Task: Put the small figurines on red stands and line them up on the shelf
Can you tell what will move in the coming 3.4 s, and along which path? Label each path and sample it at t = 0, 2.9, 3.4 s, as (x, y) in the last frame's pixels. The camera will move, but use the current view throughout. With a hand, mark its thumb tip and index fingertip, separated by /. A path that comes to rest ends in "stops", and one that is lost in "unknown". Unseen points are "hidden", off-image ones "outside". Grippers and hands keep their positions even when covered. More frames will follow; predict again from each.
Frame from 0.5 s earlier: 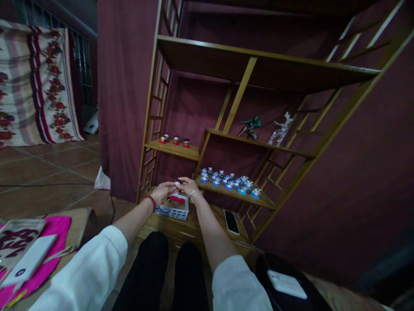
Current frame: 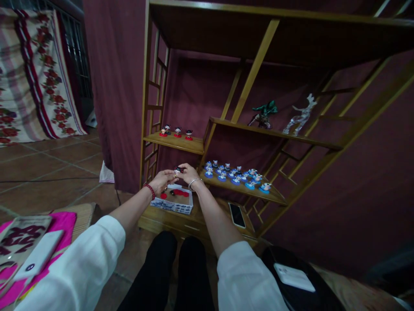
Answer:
black-haired doll figurine with white face: (178, 172) (182, 201) (182, 199)
left hand: (176, 177)/(176, 173) (188, 136)/(188, 136) (193, 140)/(194, 139)
right hand: (176, 174)/(177, 168) (183, 202)/(181, 197) (183, 200)/(180, 196)

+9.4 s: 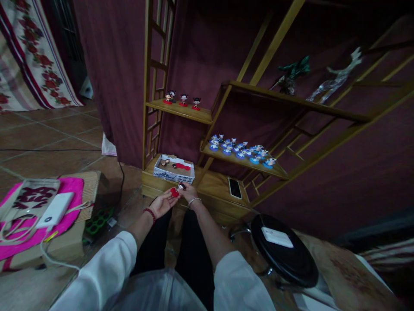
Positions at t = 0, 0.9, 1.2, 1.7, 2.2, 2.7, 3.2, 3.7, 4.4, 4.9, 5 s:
black-haired doll figurine with white face: (181, 187) (180, 188) (181, 188) (182, 188) (181, 188) (181, 189) (184, 174) (187, 154) (186, 142) (184, 139) (183, 140)
round red stand: (174, 192) (176, 193) (177, 193) (178, 194) (178, 194) (179, 194) (181, 181) (184, 161) (183, 150) stops
left hand: (173, 194)/(175, 188) (175, 195)/(177, 190) (176, 195)/(177, 190) (176, 196)/(178, 191) (177, 194)/(178, 192) (178, 195)/(178, 193) (180, 182)/(181, 181) (181, 160)/(184, 160) (180, 150)/(183, 148) stops
right hand: (178, 189)/(178, 184) (179, 191)/(179, 184) (180, 191)/(180, 185) (180, 191)/(180, 185) (181, 192)/(178, 185) (181, 193)/(178, 186) (184, 180)/(180, 174) (186, 159)/(183, 151) (185, 147)/(184, 140) (183, 145)/(179, 139) (183, 145)/(179, 139)

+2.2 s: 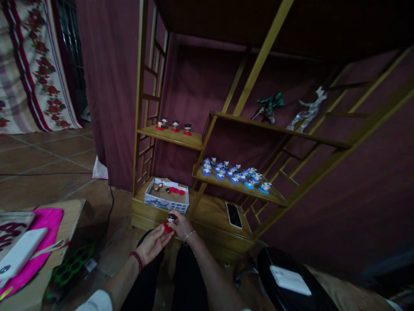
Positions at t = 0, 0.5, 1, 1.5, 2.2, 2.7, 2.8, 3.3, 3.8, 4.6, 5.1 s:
black-haired doll figurine with white face: (171, 219) (171, 221) (173, 204) (175, 182) (174, 169) (171, 168) (170, 168) (170, 161) (171, 155) (176, 145) (180, 132)
round red stand: (168, 227) (168, 229) (171, 212) (172, 190) (171, 178) (169, 178) (168, 177) (168, 168) (169, 162) (175, 152) (178, 139)
left hand: (165, 228)/(167, 225) (166, 229)/(166, 227) (168, 213)/(170, 212) (169, 189)/(173, 188) (168, 178)/(171, 175) (166, 177)/(169, 175) (166, 176)/(169, 175) (167, 169)/(170, 168) (167, 163)/(169, 161) (172, 153)/(176, 155) (174, 144)/(177, 143)
right hand: (170, 225)/(168, 216) (171, 226)/(167, 218) (173, 211)/(169, 203) (174, 187)/(172, 179) (173, 176)/(172, 167) (170, 173)/(166, 167) (170, 174)/(166, 167) (170, 168)/(165, 158) (170, 164)/(170, 149) (173, 155)/(175, 150) (175, 141)/(179, 135)

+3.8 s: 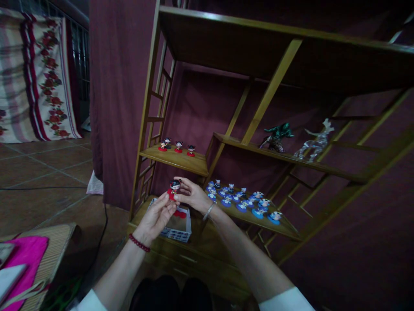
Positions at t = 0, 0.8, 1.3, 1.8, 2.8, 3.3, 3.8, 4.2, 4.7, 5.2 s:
black-haired doll figurine with white face: (175, 187) (181, 176) (186, 162) (192, 152) (194, 153) (195, 154) (199, 153) (199, 153) (201, 152) (201, 150)
round red stand: (173, 195) (181, 185) (184, 168) (190, 158) (192, 157) (193, 157) (195, 156) (196, 156) hidden hidden
left hand: (170, 196)/(173, 193) (176, 184)/(181, 187) (179, 175)/(182, 173) (177, 163)/(182, 161) (183, 156)/(188, 156) (189, 156)/(189, 157) (192, 157)/(194, 157) stops
right hand: (174, 198)/(174, 179) (178, 189)/(180, 182) (180, 172)/(184, 164) (185, 159)/(190, 152) (190, 158)/(196, 150) (192, 158)/(202, 148) (194, 158)/(204, 149) (195, 158)/(206, 150) (197, 156)/(208, 150) (199, 154)/(207, 150)

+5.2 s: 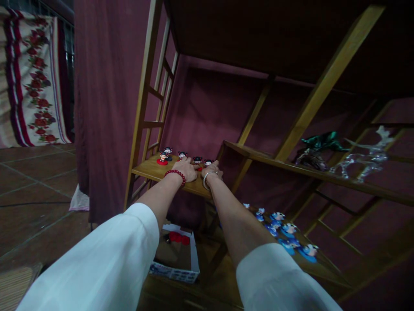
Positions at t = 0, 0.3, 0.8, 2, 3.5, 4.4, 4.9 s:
left hand: (198, 172)/(200, 169) (199, 172)/(199, 169) (193, 171)/(191, 170) (191, 171)/(187, 166) stops
right hand: (206, 169)/(216, 164) (205, 171)/(212, 166) (203, 178)/(210, 168) (203, 178)/(201, 175) stops

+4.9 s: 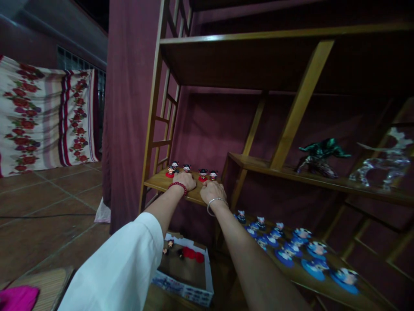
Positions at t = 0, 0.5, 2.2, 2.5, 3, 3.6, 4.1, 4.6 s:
left hand: (196, 180)/(192, 179) (192, 179)/(190, 180) (187, 179)/(187, 179) (187, 178)/(187, 179) (196, 181)/(196, 180) (196, 184)/(201, 180) stops
right hand: (205, 188)/(203, 186) (207, 189)/(204, 182) (201, 187)/(198, 177) (200, 187)/(197, 177) (213, 185)/(212, 181) (210, 184)/(210, 182) (208, 184)/(208, 180) (207, 186)/(206, 179)

